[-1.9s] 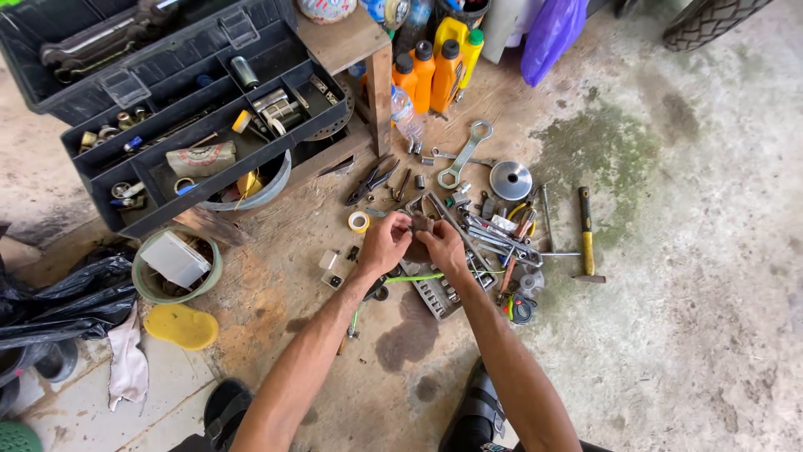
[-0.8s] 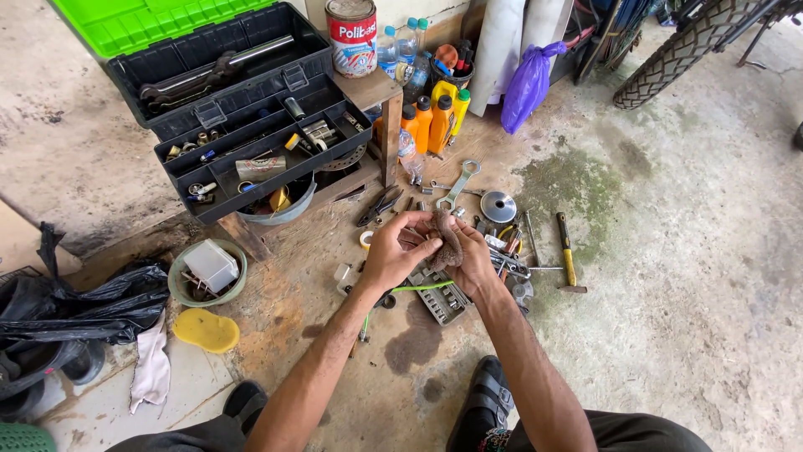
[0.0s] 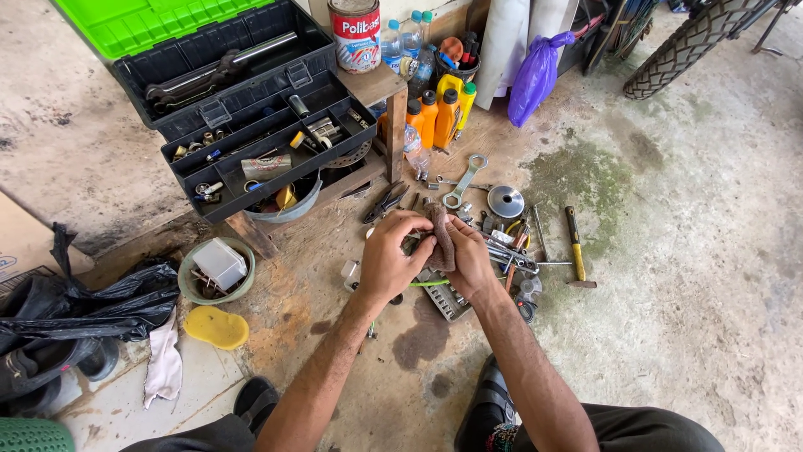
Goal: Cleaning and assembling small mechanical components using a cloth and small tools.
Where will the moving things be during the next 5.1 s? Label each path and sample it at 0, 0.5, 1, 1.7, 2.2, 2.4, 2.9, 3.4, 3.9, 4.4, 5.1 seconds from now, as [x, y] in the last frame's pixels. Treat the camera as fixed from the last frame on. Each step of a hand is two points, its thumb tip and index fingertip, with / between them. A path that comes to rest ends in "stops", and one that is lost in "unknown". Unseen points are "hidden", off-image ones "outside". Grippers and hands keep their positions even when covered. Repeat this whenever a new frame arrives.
brown cloth rag: [442, 239] [425, 230] [436, 217] [432, 217] [424, 211] [425, 211] [440, 213] [429, 239] [426, 269] [416, 276] [425, 261]
tiny silver metal part: hidden hidden [428, 238] [422, 233] [413, 227] [414, 228] [426, 220] [432, 227] [422, 248] [407, 254] [388, 260]
left hand: [433, 239]/[427, 224] [414, 237]/[408, 227] [426, 243]/[426, 231] [418, 240]/[417, 231] [409, 229]/[399, 208] [409, 230]/[402, 205] [428, 245]/[422, 218] [429, 244]/[427, 220] [420, 257]/[418, 244] [412, 267]/[410, 258] [345, 299]/[355, 277]
right hand: [447, 220]/[434, 215] [429, 231]/[418, 225] [446, 218]/[435, 214] [428, 230]/[447, 196] [417, 236]/[416, 224] [418, 232]/[420, 220] [430, 223]/[438, 215] [433, 233]/[437, 221] [427, 251]/[429, 243] [416, 262]/[415, 254] [378, 261]/[384, 256]

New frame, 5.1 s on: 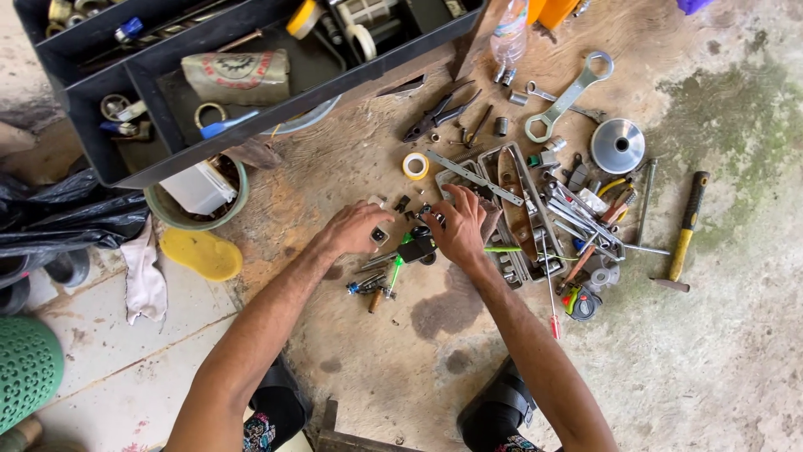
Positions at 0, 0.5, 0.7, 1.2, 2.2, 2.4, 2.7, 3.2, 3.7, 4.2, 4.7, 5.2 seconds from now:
brown cloth rag: [487, 220] [480, 217] [480, 217] [480, 217] [480, 217] [480, 217] [480, 217] [480, 217] [480, 217] [491, 228] [532, 210] [585, 227]
small clear plastic box with dark parts: [378, 235] [383, 230] [393, 218] [403, 221] [377, 233] [378, 231] [378, 229] [379, 232] [379, 232] [379, 232] hidden hidden
tiny silver metal part: [439, 220] [422, 224] [407, 216] hidden hidden hidden hidden hidden hidden hidden hidden hidden
tiny metal component: hidden hidden hidden hidden hidden hidden hidden hidden hidden [541, 219] [570, 208] [647, 248]
left hand: [372, 247]/[390, 220] [381, 240]/[380, 221] [393, 229]/[389, 208] [403, 232]/[399, 208] [376, 242]/[370, 222] [377, 241]/[372, 220] [381, 247]/[374, 219] [385, 230]/[377, 208] [469, 225]/[480, 210] [493, 223]/[494, 218] [524, 210]/[511, 200] [593, 227]/[580, 186]
right hand: [425, 218]/[434, 211] [402, 223]/[406, 213] [410, 220]/[409, 208] [414, 234]/[412, 221] [400, 221]/[397, 213] [393, 208]/[387, 201] [389, 198]/[383, 191] [400, 193]/[400, 188] [504, 209]/[504, 198] [538, 224]/[538, 212] [573, 213]/[578, 198] [651, 262]/[668, 238]

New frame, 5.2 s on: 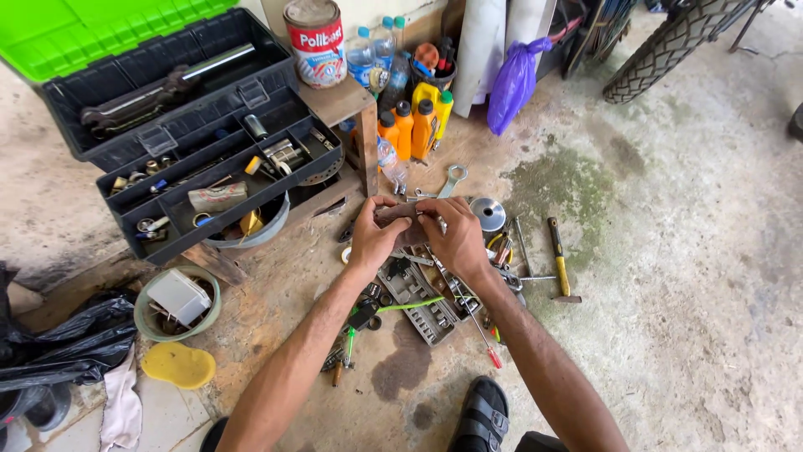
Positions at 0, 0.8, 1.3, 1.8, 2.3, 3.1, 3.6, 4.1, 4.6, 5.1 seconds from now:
brown cloth rag: [404, 222] [379, 233] [379, 249] [366, 252] [363, 250] [359, 256] [357, 260] [353, 264] [350, 265] [365, 266]
tiny metal component: [418, 212] hidden hidden hidden [380, 259] hidden hidden hidden hidden [376, 255]
left hand: [407, 221]/[395, 204] [389, 235]/[382, 211] [397, 259]/[387, 229] [383, 253]/[370, 230] [374, 250]/[364, 229] [377, 259]/[367, 233] [370, 257]/[364, 233] [364, 255]/[351, 234] [363, 255]/[345, 240] [345, 259]/[346, 220]
right hand: [425, 219]/[422, 204] [400, 242]/[398, 229] [403, 259]/[404, 239] [394, 266]/[391, 244] [384, 272]/[386, 250] [383, 272]/[383, 250] [381, 272]/[376, 249] [370, 272]/[372, 250] [371, 275]/[372, 256] [381, 267]/[379, 246]

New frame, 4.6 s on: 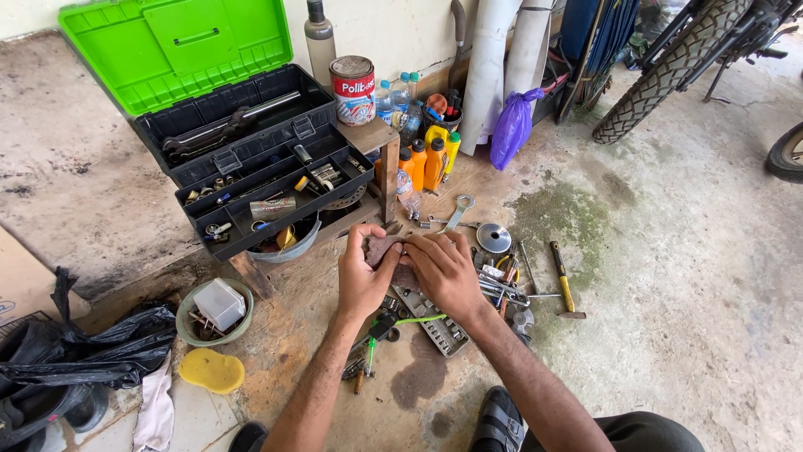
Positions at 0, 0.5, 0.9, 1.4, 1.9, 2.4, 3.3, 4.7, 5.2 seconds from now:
left hand: [397, 245]/[383, 233] [384, 247]/[384, 218] [402, 259]/[398, 232] [404, 260]/[393, 233] [401, 253]/[389, 236] [403, 254]/[383, 247] [400, 263]/[382, 249] [398, 271]/[384, 253] [398, 271]/[380, 252]
right hand: [404, 260]/[406, 243] [414, 251]/[413, 233] [412, 266]/[409, 249] [412, 264]/[410, 247] [409, 264]/[411, 254] [410, 263]/[409, 246] [405, 273]/[409, 254] [403, 282]/[408, 265] [402, 281]/[407, 265]

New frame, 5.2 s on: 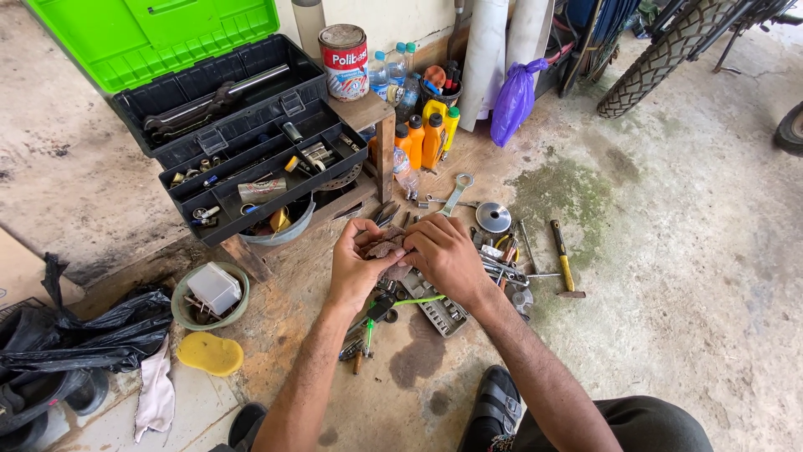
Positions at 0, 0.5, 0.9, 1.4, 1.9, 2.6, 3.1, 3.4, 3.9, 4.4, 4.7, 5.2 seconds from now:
brown cloth rag: [388, 250] [392, 249] [399, 249] [389, 254] [385, 252] [352, 287] [321, 317] [313, 322] [322, 316] [305, 289] [318, 281] [321, 276]
tiny metal component: hidden [405, 244] [407, 235] [403, 240] [400, 244] [377, 274] [353, 292] [338, 295] [329, 300] hidden hidden hidden
left hand: [400, 252]/[381, 232] [395, 243]/[378, 226] [399, 244]/[389, 230] [392, 244]/[380, 231] [391, 246]/[378, 236] [349, 276]/[341, 267] [319, 308]/[311, 303] [312, 311]/[304, 309] [319, 308]/[311, 307] [304, 282]/[297, 282] [315, 274]/[308, 273] [315, 269]/[311, 269]
right hand: [404, 263]/[410, 246] [404, 257]/[410, 237] [410, 245]/[410, 231] [413, 252]/[405, 237] [413, 259]/[406, 243] [379, 276]/[382, 267] [353, 291]/[356, 288] [338, 297]/[341, 295] [334, 299]/[334, 297] [359, 264]/[361, 262] stops

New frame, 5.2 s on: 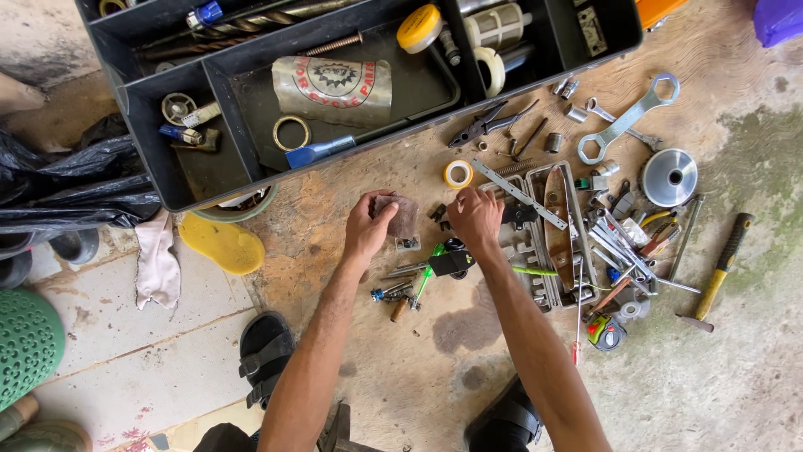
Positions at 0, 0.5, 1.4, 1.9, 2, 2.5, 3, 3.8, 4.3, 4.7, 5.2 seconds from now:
brown cloth rag: [399, 215] [442, 239] [549, 389] outside outside outside outside outside outside outside outside
tiny metal component: hidden [457, 238] [580, 413] outside outside outside outside outside hidden hidden hidden
left hand: [395, 205]/[388, 195] [431, 222]/[431, 211] [523, 366]/[530, 330] outside/[552, 439] outside/[557, 446] outside outside outside outside outside/[512, 447] [465, 412]/[486, 426]
right hand: [455, 205]/[461, 201] [462, 244]/[457, 238] [581, 427]/[581, 408] outside outside outside outside/[582, 451] outside outside outside/[520, 445] outside/[504, 449]

